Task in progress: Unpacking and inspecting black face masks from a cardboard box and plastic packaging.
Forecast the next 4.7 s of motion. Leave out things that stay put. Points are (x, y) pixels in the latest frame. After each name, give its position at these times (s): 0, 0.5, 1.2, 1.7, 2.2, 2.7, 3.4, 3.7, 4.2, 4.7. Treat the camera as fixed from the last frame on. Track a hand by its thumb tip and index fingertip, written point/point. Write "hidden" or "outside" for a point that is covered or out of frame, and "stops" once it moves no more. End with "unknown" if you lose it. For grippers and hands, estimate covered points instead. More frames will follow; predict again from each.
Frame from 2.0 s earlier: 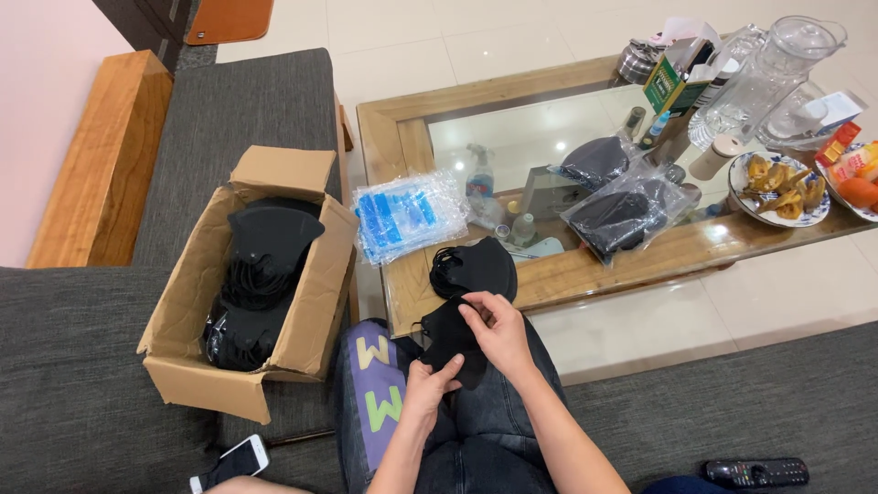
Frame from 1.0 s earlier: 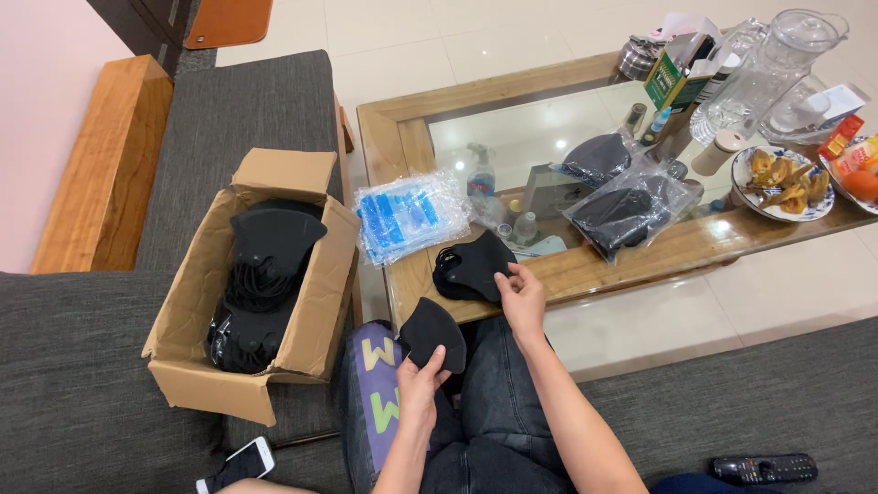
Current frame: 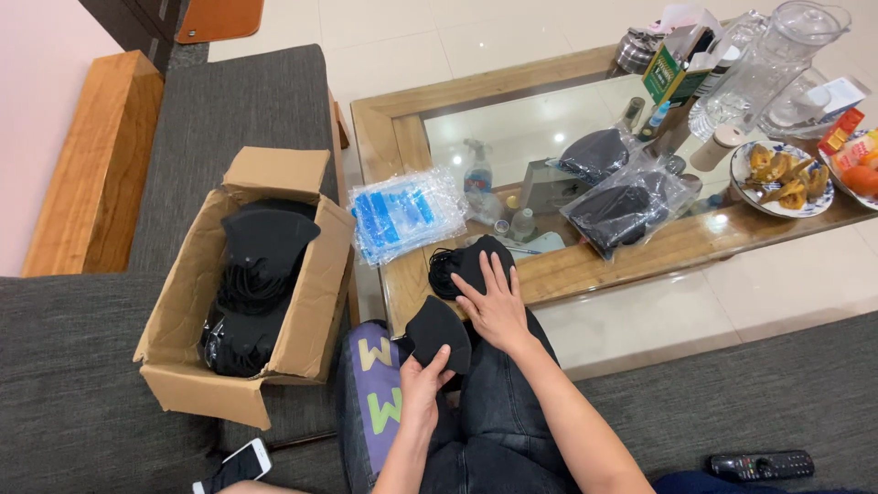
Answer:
black face mask: (439, 332) (440, 332) (461, 272) (487, 261) hidden hidden hidden hidden hidden hidden
stack of black face masks: (469, 269) (469, 269) (469, 269) (469, 269) (496, 254) (528, 261) (522, 248) (525, 248) (519, 246) (494, 242)
left hand: (446, 347)/(441, 336) (448, 348)/(442, 337) (438, 345)/(423, 334) (444, 334)/(433, 319) (457, 280)/(439, 238) (459, 288)/(456, 236) (459, 283)/(464, 252) (454, 289)/(470, 254) (466, 288)/(471, 249) (469, 285)/(477, 247)
right hand: (458, 299)/(451, 273) (470, 299)/(465, 276) (479, 274)/(484, 267) (489, 276)/(524, 248) (477, 277)/(503, 256) (482, 280)/(486, 260) (483, 280)/(485, 256) (485, 281)/(485, 261) (488, 284)/(488, 256) (483, 284)/(484, 253)

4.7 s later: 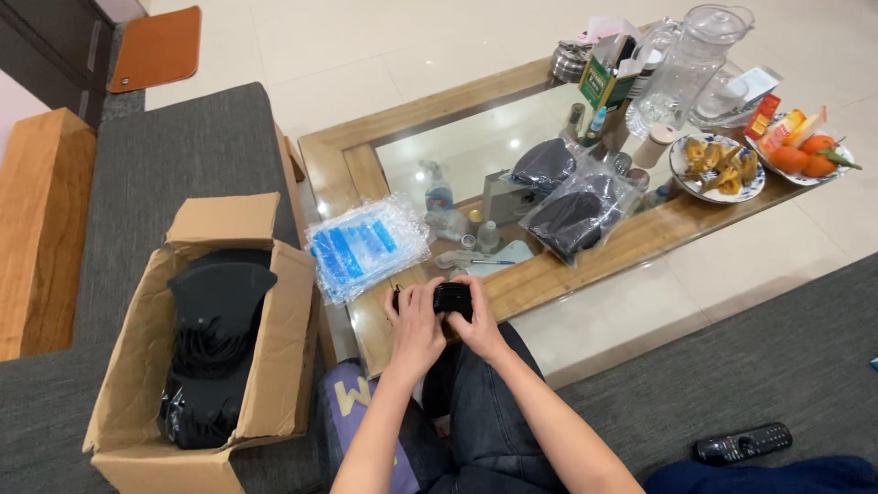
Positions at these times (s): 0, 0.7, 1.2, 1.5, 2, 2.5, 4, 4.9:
stack of black face masks: (449, 298) (426, 331) (417, 341) (437, 316) (454, 284) (470, 280) (438, 318) (398, 340)
clear plastic bag with blue print: hidden hidden hidden hidden (364, 245) (398, 288) (424, 291) (414, 331)
left hand: (440, 318)/(442, 279) (417, 316)/(398, 301) (414, 310)/(415, 318) (424, 298)/(406, 286) (372, 278)/(375, 278) (381, 323)/(387, 318) (431, 340)/(426, 325) (407, 335)/(409, 330)
right hand: (454, 314)/(451, 282) (435, 336)/(436, 316) (426, 345)/(430, 321) (449, 317)/(456, 309) (458, 290)/(471, 278) (479, 280)/(490, 274) (456, 313)/(457, 294) (432, 335)/(459, 288)

